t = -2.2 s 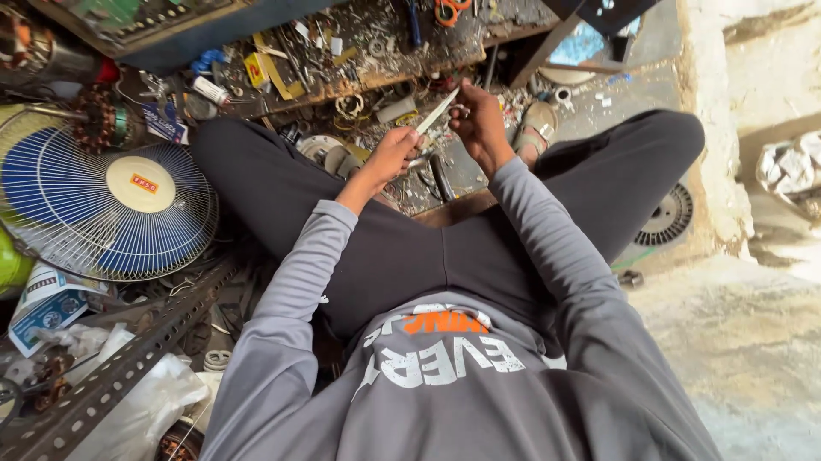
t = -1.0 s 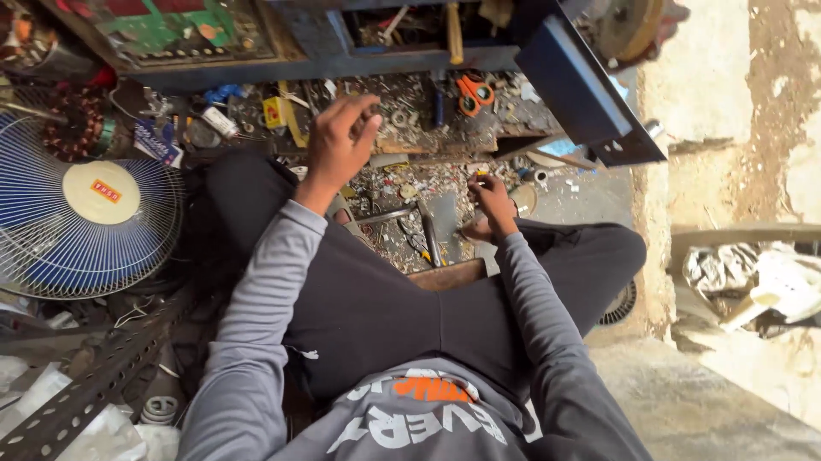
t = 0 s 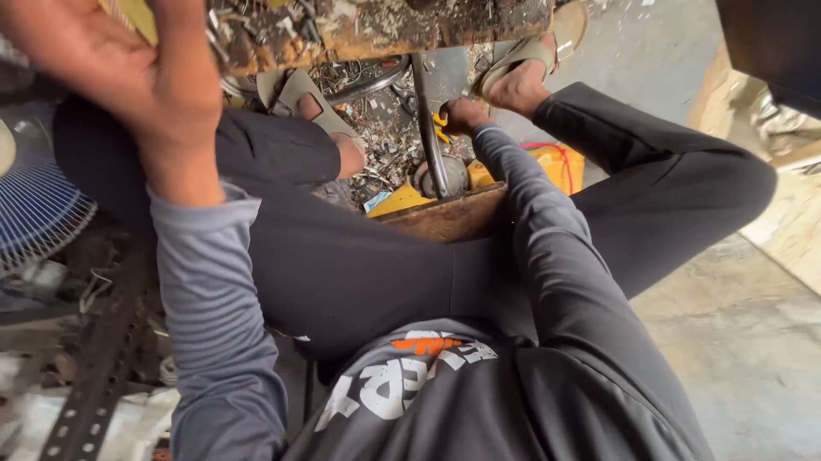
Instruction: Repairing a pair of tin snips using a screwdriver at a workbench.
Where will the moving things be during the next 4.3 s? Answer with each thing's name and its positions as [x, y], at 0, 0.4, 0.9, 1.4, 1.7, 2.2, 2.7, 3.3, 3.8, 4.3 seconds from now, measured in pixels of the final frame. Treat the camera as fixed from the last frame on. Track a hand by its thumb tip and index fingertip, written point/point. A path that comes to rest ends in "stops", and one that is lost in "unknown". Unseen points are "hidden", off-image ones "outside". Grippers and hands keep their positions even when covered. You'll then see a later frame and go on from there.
yellow-handled tin snips: [439, 124] [436, 116] [435, 94] [431, 91] [442, 99] [462, 113] [482, 127] [478, 218] [372, 326] [342, 330]
left hand: [179, 5]/outside [133, 5]/outside outside [46, 6]/outside outside outside outside [401, 89]/[395, 87] [364, 155]/[416, 177] [328, 151]/[365, 143]
right hand: [445, 129]/[441, 118] [432, 166]/[426, 139] [439, 112]/[438, 113] [433, 103]/[432, 102] [421, 96]/[420, 90] [443, 111]/[443, 110] [473, 113]/[484, 101] [500, 185]/[492, 150] [425, 230]/[430, 185] [397, 247]/[416, 198]

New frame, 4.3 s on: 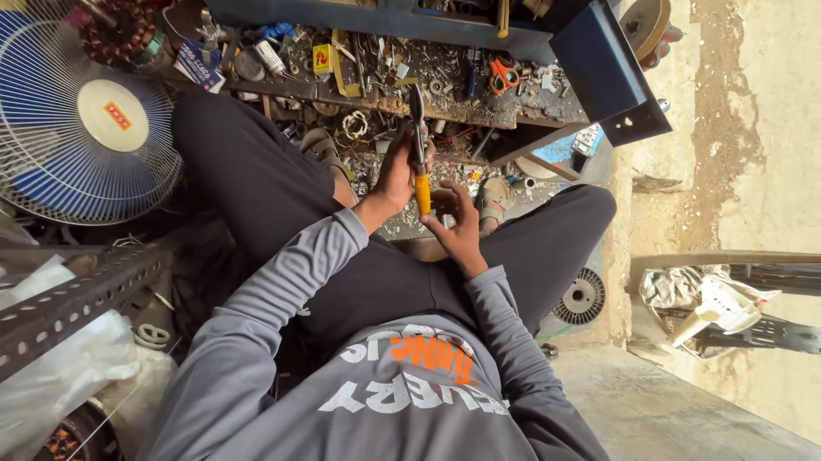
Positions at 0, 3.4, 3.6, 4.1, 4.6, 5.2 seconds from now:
yellow-handled tin snips: [419, 160] [427, 143] [423, 140] [420, 152] [429, 161] [431, 167]
left hand: [409, 129]/[426, 134] [407, 107]/[412, 104] [403, 105]/[408, 103] [397, 110]/[403, 111] [414, 117]/[416, 113] [421, 127]/[427, 128]
right hand: [421, 218]/[440, 183] outside outside [652, 94]/[626, 96] [425, 207]/[423, 190] [416, 221]/[422, 212]

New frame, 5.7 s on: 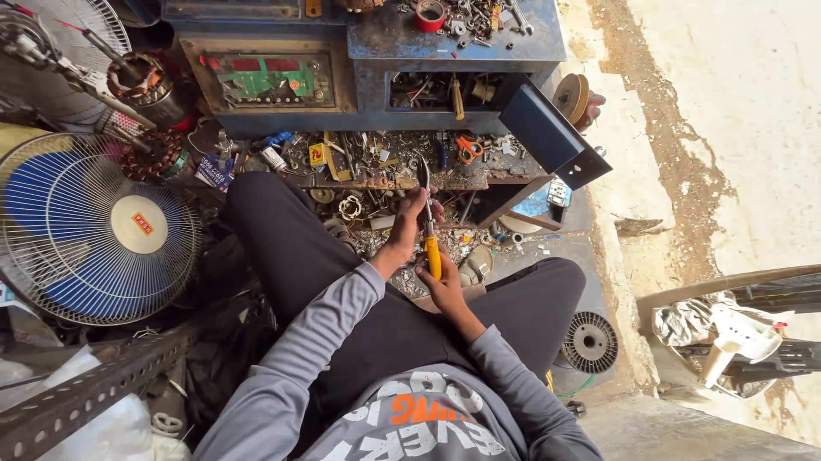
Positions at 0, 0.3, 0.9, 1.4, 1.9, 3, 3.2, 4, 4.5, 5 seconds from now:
yellow-handled tin snips: [430, 228] [417, 220] [408, 219] [406, 218] [419, 231] [419, 234] [419, 236] [421, 239] [428, 230] [422, 226]
blue-handled screwdriver: [443, 151] [443, 151] [452, 154] [472, 211] [484, 237] [494, 235] [495, 234] [487, 237] [487, 244] [482, 232]
left hand: [423, 190]/[435, 192] [426, 190]/[426, 182] [393, 187]/[411, 180] [387, 179]/[418, 190] [413, 193]/[438, 209] [418, 197]/[440, 213] [418, 197]/[440, 215] [427, 206]/[441, 220] [442, 224]/[445, 220] [433, 218]/[437, 219]
right hand: [415, 269]/[419, 260] [406, 277]/[418, 243] [442, 154]/[453, 138] [477, 227]/[472, 234] [469, 249]/[476, 238] [475, 247]/[482, 236] [476, 246]/[483, 235] [463, 252]/[469, 244] [475, 266]/[473, 252] [476, 259]/[469, 240]

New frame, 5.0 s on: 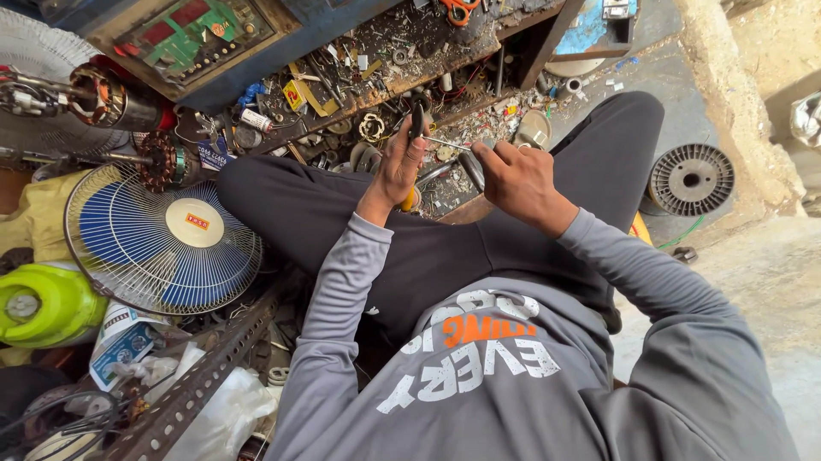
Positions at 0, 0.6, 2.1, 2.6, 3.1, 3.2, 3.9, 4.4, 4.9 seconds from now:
yellow-handled tin snips: [413, 151] [412, 154] [417, 170] [414, 164] [395, 139] [393, 138] [433, 142] [425, 136] [436, 131]
blue-handled screwdriver: [467, 149] [471, 154] [474, 160] [470, 143] [427, 14] [420, 17] [402, 35] stops
left hand: [420, 139]/[430, 135] [421, 145]/[425, 132] [415, 151]/[430, 150] [391, 130]/[415, 132] [337, 103]/[376, 85] [332, 102]/[375, 82] [398, 90]/[444, 88] [387, 89]/[417, 87] [402, 100]/[409, 93]
right hand: [492, 166]/[475, 147] [480, 163]/[474, 160] [478, 173]/[486, 169] [471, 156]/[478, 164] [440, 37]/outside [437, 38]/[429, 1] [451, 177]/[448, 173] [454, 175]/[471, 140] [474, 191]/[450, 171]

